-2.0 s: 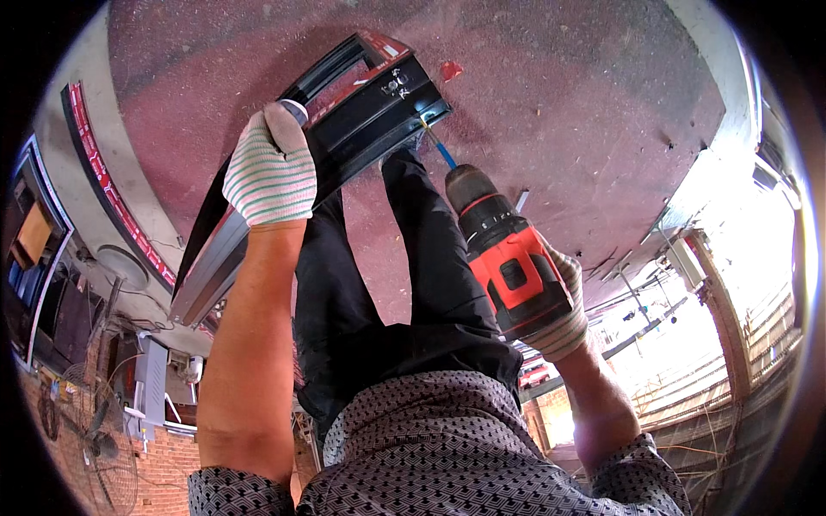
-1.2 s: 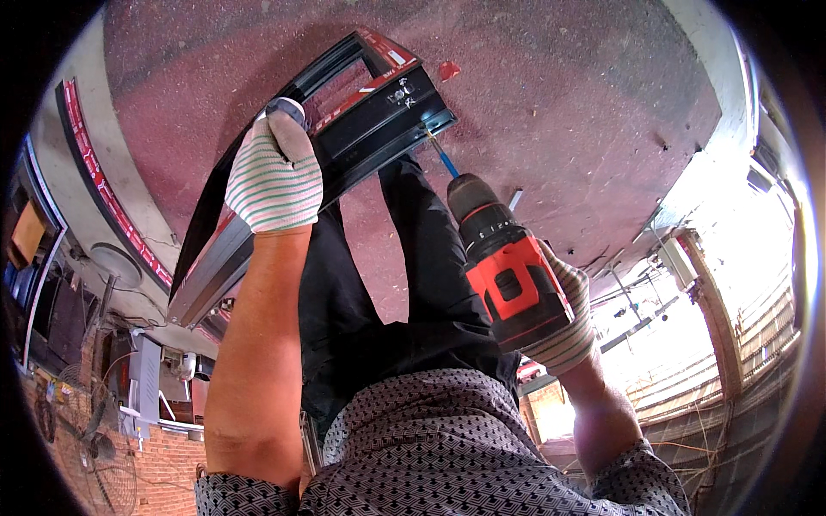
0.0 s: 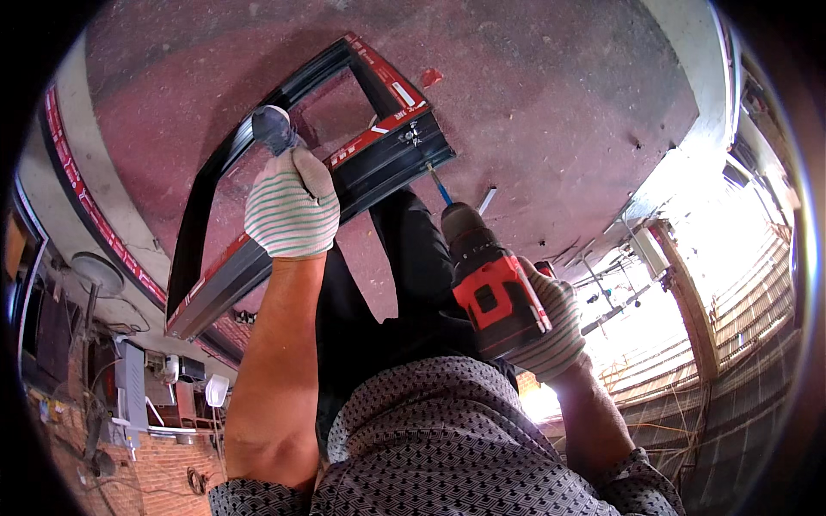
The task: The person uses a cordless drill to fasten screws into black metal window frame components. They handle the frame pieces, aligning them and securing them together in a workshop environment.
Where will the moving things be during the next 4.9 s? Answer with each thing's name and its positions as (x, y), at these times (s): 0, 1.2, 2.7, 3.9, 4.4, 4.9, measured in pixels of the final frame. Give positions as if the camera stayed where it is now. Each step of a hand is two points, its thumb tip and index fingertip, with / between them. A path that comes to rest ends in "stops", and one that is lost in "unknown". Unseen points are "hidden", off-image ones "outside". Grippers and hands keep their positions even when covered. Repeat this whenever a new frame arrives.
red and black cordless drill: (490, 284) (489, 281) (485, 238) (471, 251) (465, 258) (429, 249)
black window frame with red tape: (303, 174) (308, 173) (302, 180) (327, 122) (313, 99) (318, 125)
left hand: (304, 152)/(302, 156) (304, 152)/(305, 162) (290, 148)/(288, 156) (305, 92)/(272, 88) (327, 19)/(308, 48) (339, 78)/(330, 85)
right hand: (480, 312)/(489, 273) (486, 297)/(486, 272) (508, 232)/(497, 222) (485, 256)/(481, 249) (481, 260)/(478, 253) (430, 259)/(428, 250)

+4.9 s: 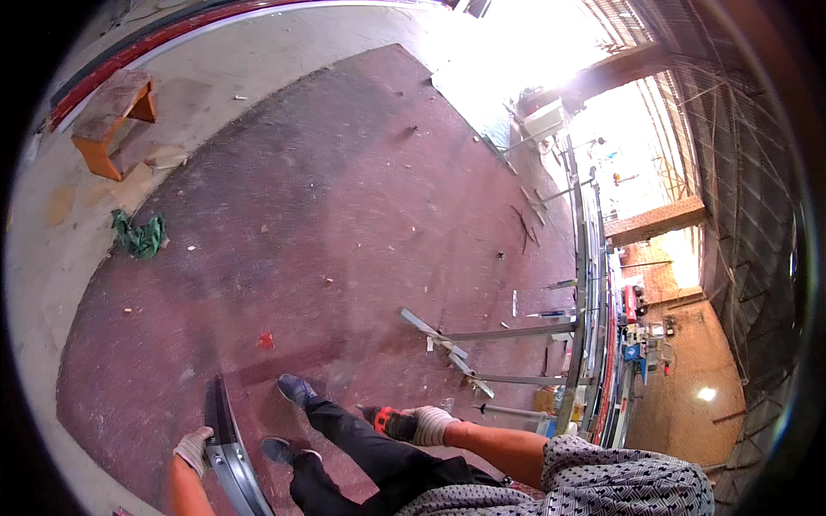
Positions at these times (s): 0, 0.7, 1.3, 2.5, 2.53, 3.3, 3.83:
red and black cordless drill: (391, 422) (382, 400) (368, 406) (345, 449) (344, 451) (290, 467) (284, 402)
black window frame with red tape: (230, 451) outside outside outside outside outside outside
left hand: (208, 428)/(213, 432) outside outside outside outside outside outside
right hand: (398, 426)/(393, 422) (398, 411)/(390, 409) (391, 419)/(390, 416) (364, 466)/(355, 455) (362, 466)/(353, 456) (282, 452)/(278, 457) (283, 400)/(279, 394)

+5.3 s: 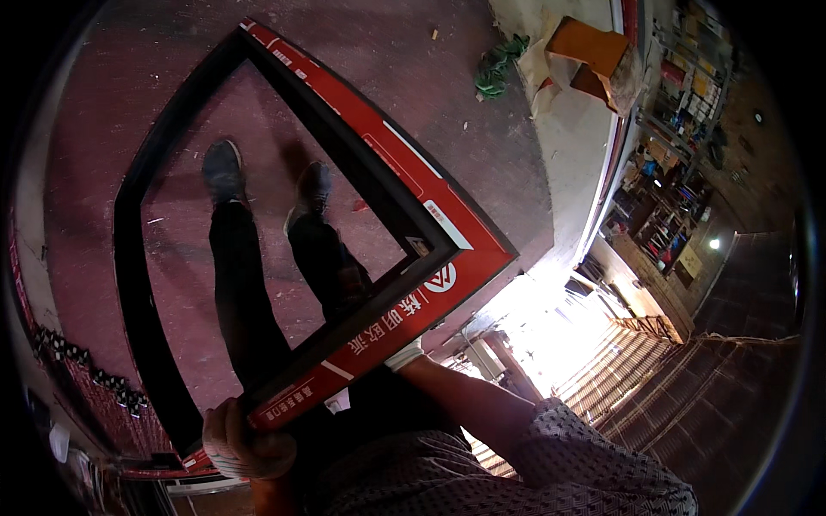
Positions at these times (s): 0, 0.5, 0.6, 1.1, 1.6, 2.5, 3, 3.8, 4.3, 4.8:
red and black cordless drill: (351, 284) (352, 286) (353, 286) (376, 291) (254, 345) (201, 395) (228, 363) (418, 231) (377, 246) (442, 267)
black window frame with red tape: (284, 239) (290, 232) (292, 232) (284, 246) (206, 300) (223, 306) (227, 303) (159, 306) (145, 244) (117, 240)
left hand: (254, 436)/(227, 403) (258, 440)/(235, 404) (260, 439)/(234, 404) (299, 422)/(257, 397) (313, 385)/(269, 359) (321, 383)/(271, 366) (313, 363)/(269, 359) (97, 400)/(114, 364) (47, 352)/(63, 346) (79, 398)/(53, 393)
right hand: (369, 316)/(362, 301) (386, 304)/(370, 291) (408, 298)/(386, 284) (423, 291)/(412, 280) (279, 366)/(281, 347) (192, 395)/(193, 389) (237, 372)/(224, 358) (406, 219)/(392, 216) (401, 234)/(387, 232) (445, 280)/(441, 268)

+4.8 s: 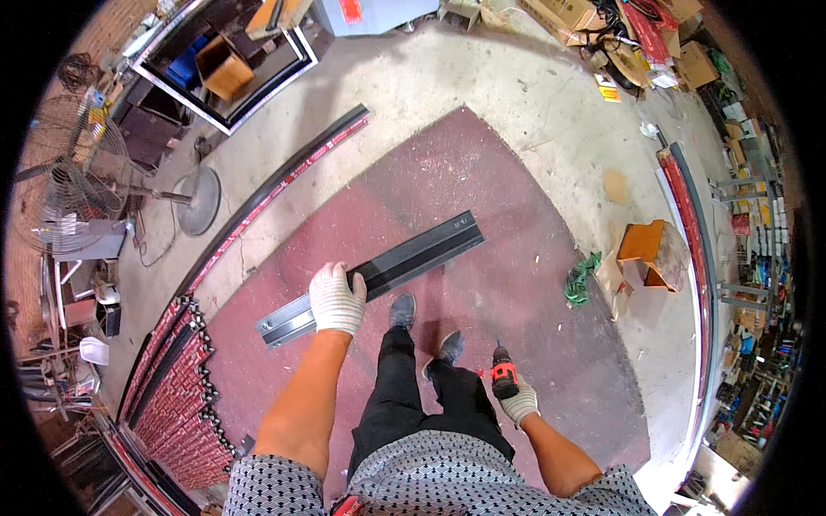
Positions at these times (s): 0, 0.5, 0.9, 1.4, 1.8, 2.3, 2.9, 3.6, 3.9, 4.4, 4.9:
red and black cordless drill: (503, 375) (530, 376) (543, 373) (502, 406) (434, 384) (387, 384) (338, 393) (310, 310) (299, 271) (303, 175) (265, 141)
left hand: (357, 275)/(346, 267) (361, 395)/(357, 399) (342, 420)/(344, 423) (269, 404)/(276, 405) (253, 447)/(261, 449) (221, 409)/(229, 412) (176, 312)/(181, 319) (170, 216)/(175, 225) (177, 178)/(180, 188) (183, 57)/(187, 64) outside
right hand: (504, 383)/(503, 377) (523, 390)/(529, 381) (534, 389)/(537, 381) (486, 417)/(491, 410) (427, 405)/(434, 399) (379, 400)/(387, 395) (322, 406)/(337, 406) (277, 332)/(290, 341) (277, 278)/(289, 287) (283, 188)/(292, 188) (263, 132)/(271, 135)

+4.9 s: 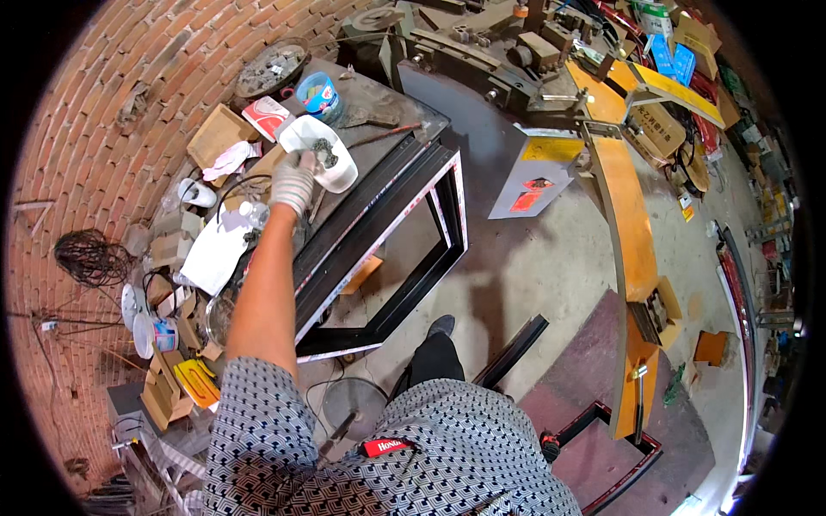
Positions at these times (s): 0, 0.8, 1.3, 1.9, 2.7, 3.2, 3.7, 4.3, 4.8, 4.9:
red and black cordless drill: (549, 446) (523, 427) (517, 414) (515, 414) (510, 412) (504, 410) (501, 410) (500, 414) (503, 422) (504, 426)
left hand: (309, 154)/(310, 159) (336, 138)/(330, 137) (385, 123)/(380, 122) (385, 127)/(382, 126) (383, 136)/(381, 135) (345, 142)/(344, 141) (311, 128)/(309, 136) (294, 118)/(296, 123) stops
right hand: (535, 433)/(540, 432) (512, 424)/(512, 421) (510, 418)/(515, 420) (509, 419)/(512, 419) (500, 421)/(509, 421) (496, 419)/(501, 417) (498, 413)/(499, 410) (494, 419)/(498, 416) (495, 429)/(498, 425) (499, 430)/(497, 425)

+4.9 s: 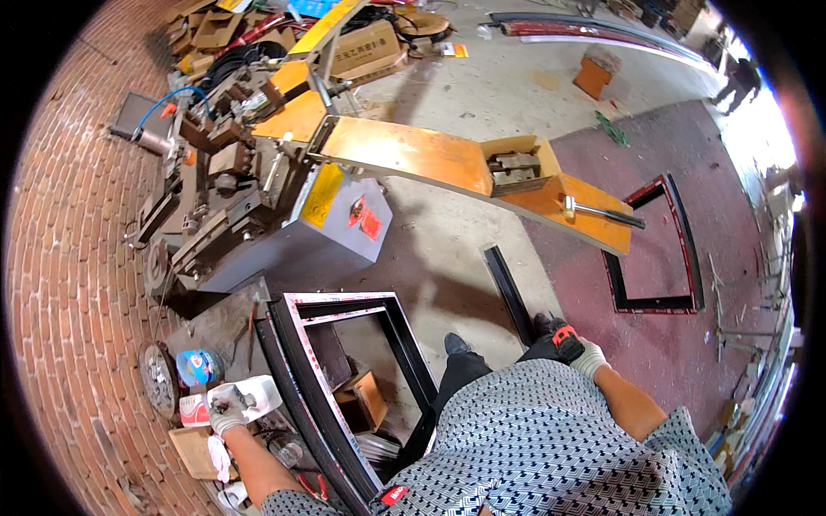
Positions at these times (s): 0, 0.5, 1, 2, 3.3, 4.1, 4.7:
red and black cordless drill: (565, 342) (569, 339) (568, 344) (650, 330) (723, 302) (734, 339) (730, 332)
handful of small screws: hidden hidden hidden (657, 307) (716, 249) (732, 288) (730, 272)
left hand: (212, 395)/(214, 400) (205, 405)/(207, 404) (230, 368)/(235, 367) (659, 292)/(656, 297) (719, 243)/(718, 252) (734, 282)/(732, 286) (730, 263)/(732, 268)
right hand: (566, 348)/(561, 348) (567, 347)/(564, 344) (568, 349)/(562, 350) (659, 326)/(654, 322) (728, 303)/(721, 300) (735, 336)/(732, 333) (731, 328)/(728, 325)

